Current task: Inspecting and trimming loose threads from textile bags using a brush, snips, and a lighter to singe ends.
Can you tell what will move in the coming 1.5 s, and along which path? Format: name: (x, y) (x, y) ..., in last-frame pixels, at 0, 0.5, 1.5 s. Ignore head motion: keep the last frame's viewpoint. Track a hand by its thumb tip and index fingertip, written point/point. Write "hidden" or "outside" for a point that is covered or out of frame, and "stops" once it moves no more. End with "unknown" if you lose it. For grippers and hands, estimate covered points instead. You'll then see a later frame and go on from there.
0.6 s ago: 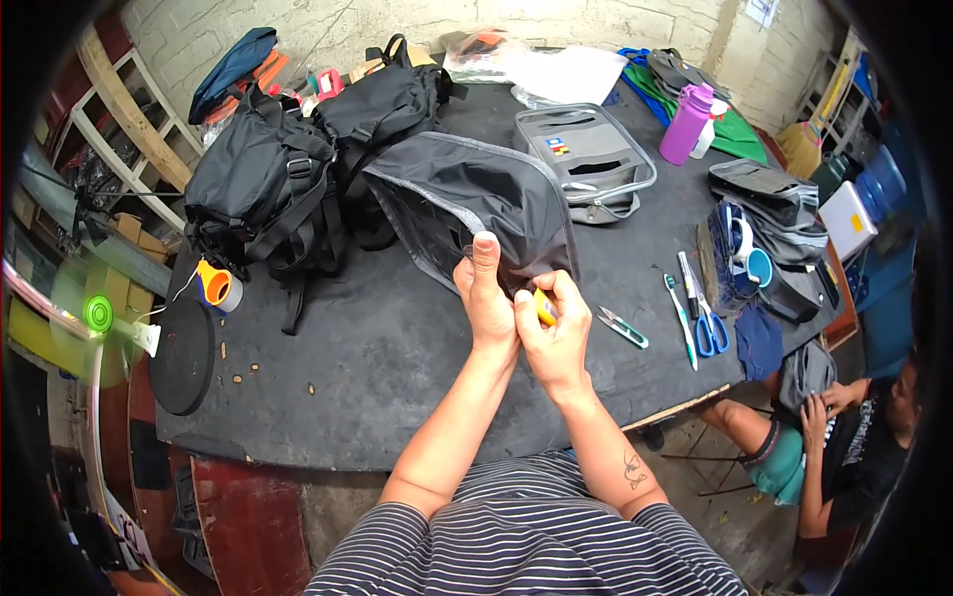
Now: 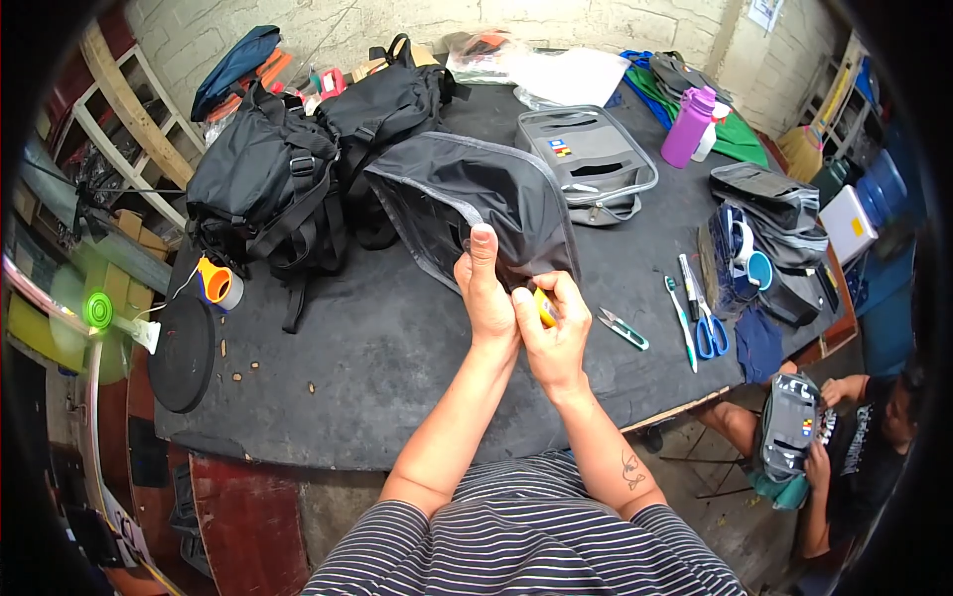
yellow lighter: (543, 307) (543, 306) (569, 294)
left hand: (472, 222)/(512, 243) (465, 219)/(516, 228) (465, 224)/(501, 204)
right hand: (519, 295)/(535, 290) (519, 295)/(533, 288) (584, 262)/(562, 266)

